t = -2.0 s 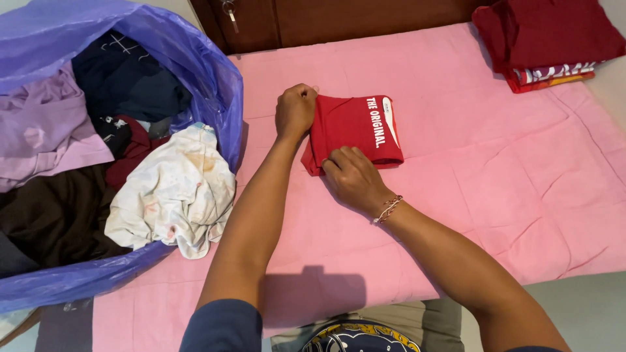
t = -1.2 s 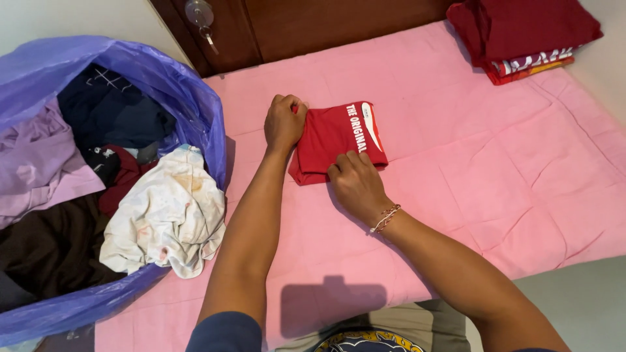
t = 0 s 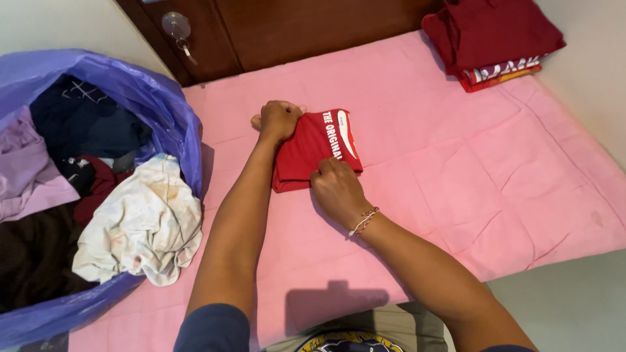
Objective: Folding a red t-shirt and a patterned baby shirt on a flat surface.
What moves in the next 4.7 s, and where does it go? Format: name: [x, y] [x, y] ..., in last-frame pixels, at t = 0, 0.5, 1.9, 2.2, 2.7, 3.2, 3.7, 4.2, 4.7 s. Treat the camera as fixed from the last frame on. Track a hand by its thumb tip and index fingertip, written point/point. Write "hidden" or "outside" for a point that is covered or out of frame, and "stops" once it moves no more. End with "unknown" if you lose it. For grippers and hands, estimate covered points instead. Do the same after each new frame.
left hand: [303, 109]/[304, 110] [283, 120]/[264, 127] [272, 113]/[271, 121] [282, 123]/[273, 110] [262, 135]/[250, 113] [277, 128]/[270, 107] [291, 190]/[277, 124] [302, 159]/[283, 119] [272, 117]/[269, 120]
right hand: [316, 182]/[319, 182] [339, 137]/[353, 134] [350, 129]/[350, 128] [342, 127]/[348, 108] [323, 144]/[331, 121] [338, 129]/[348, 114] [325, 156]/[344, 123] [312, 141]/[330, 116] [300, 153]/[305, 127]

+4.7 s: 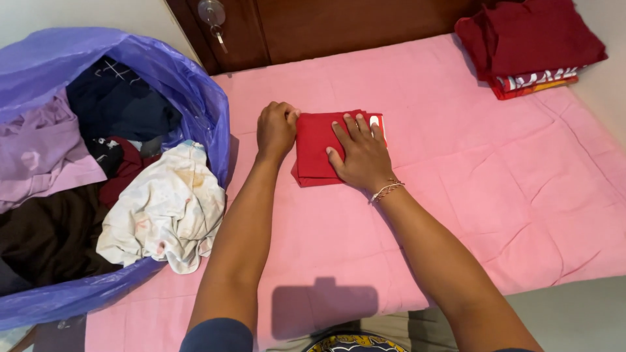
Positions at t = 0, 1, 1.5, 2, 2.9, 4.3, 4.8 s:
red t-shirt with white sneaker print: [338, 148] [338, 148] [341, 148] [343, 147] [390, 134] [393, 137] [394, 140]
left hand: [299, 113]/[295, 116] [336, 133]/[329, 113] [344, 175]/[330, 127] [338, 177]/[311, 121] [335, 142]/[338, 130] [391, 174]/[375, 131] [397, 183]/[369, 133]
right hand: [328, 151]/[334, 125] [334, 152]/[341, 125] [356, 142]/[376, 118] [358, 139]/[379, 138] [362, 170]/[364, 157] [386, 152]/[390, 112] [381, 131]/[388, 93]

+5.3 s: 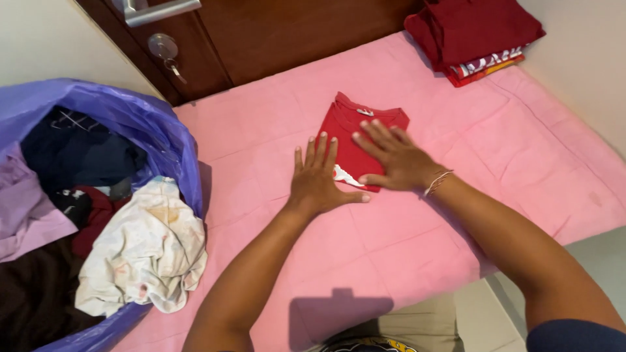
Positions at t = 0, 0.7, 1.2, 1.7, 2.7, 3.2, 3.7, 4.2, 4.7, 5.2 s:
red t-shirt with white sneaker print: [362, 142] [360, 142] [359, 141] [363, 144] [362, 142] [358, 142] [361, 140] [394, 120] [367, 126] [365, 145]
left hand: [372, 200]/[334, 141] [350, 202]/[330, 156] [361, 201]/[362, 169] [362, 181]/[354, 147] [369, 182]/[335, 134] [368, 184]/[324, 136] [346, 182]/[359, 162] [373, 128]/[380, 113] [329, 117]/[318, 112] [338, 145]/[335, 127]
right hand: [360, 183]/[355, 137] [361, 211]/[362, 166] [362, 205]/[364, 179] [370, 176]/[369, 148] [344, 136]/[337, 114] [384, 123]/[397, 93] [392, 121]/[417, 79] [440, 79]/[428, 83] [415, 100]/[410, 87] [383, 124]/[388, 117]

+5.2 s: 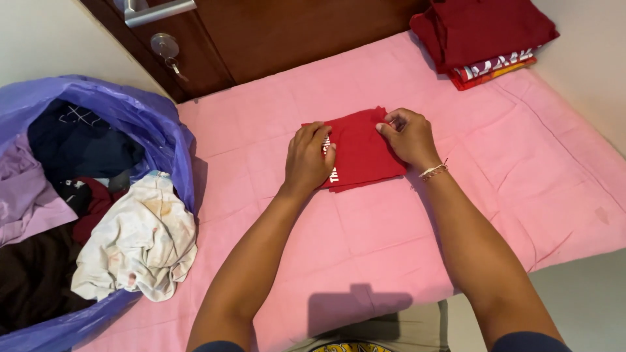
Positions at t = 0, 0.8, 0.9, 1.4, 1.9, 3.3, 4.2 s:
red t-shirt with white sneaker print: [358, 150] [353, 146] [352, 147] [354, 147] [344, 151] [347, 150] [351, 150]
left hand: [330, 148]/[328, 130] [353, 163]/[346, 135] [354, 165]/[346, 135] [351, 166]/[339, 132] [347, 179]/[318, 132] [346, 185]/[328, 131] [348, 178]/[326, 128]
right hand: [378, 128]/[384, 122] [379, 115]/[382, 113] [378, 119]/[384, 116] [314, 158]/[315, 133] [352, 137]/[365, 115] [347, 149]/[353, 121] [353, 151]/[361, 119]

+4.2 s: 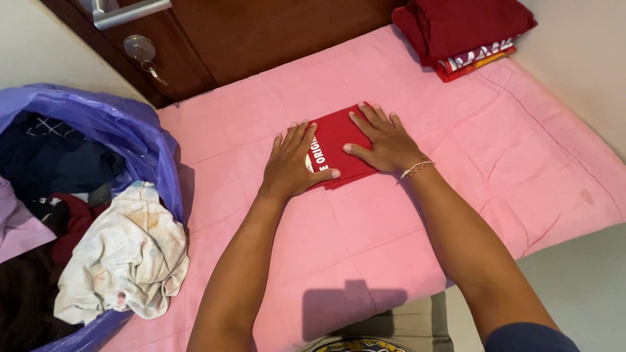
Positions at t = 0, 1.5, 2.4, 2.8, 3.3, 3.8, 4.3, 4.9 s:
red t-shirt with white sneaker print: [342, 147] [341, 144] [381, 178] [380, 181] [382, 183] [410, 142] [427, 149] outside
left hand: [341, 175]/[315, 126] [324, 144]/[317, 148] [406, 221]/[404, 211] [341, 155]/[331, 155] [360, 167]/[353, 157] [377, 120]/[368, 109] [385, 114]/[379, 108] [447, 14]/[431, 11]
right hand: [344, 147]/[350, 115] [352, 126]/[356, 120] [412, 100]/[407, 102] [383, 136]/[388, 126] [422, 145]/[443, 122] [476, 183]/[441, 181] [454, 155]/[454, 137] [496, 14]/[501, 18]

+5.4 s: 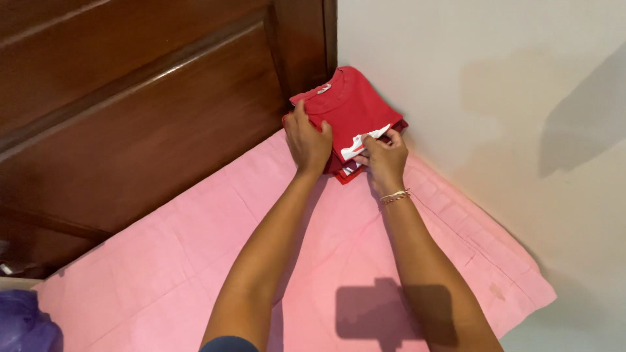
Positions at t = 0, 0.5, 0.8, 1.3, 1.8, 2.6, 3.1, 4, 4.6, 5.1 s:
red t-shirt with white sneaker print: [348, 111] [348, 113] [347, 115] [343, 127] stops
white patterned baby shirt: outside outside outside outside outside outside [111, 339] outside [207, 285] [248, 296]
left hand: [322, 125]/[301, 101] [355, 110]/[354, 91] [360, 109]/[358, 87] [318, 146]/[298, 124] [252, 318]/[237, 278] outside outside outside outside/[120, 327] [191, 329]/[194, 311]
right hand: [361, 136]/[375, 130] [357, 138]/[371, 115] [356, 137]/[374, 113] [360, 142]/[383, 117] [242, 248]/[244, 224] outside outside outside [171, 310]/[144, 289] [211, 297]/[213, 294]

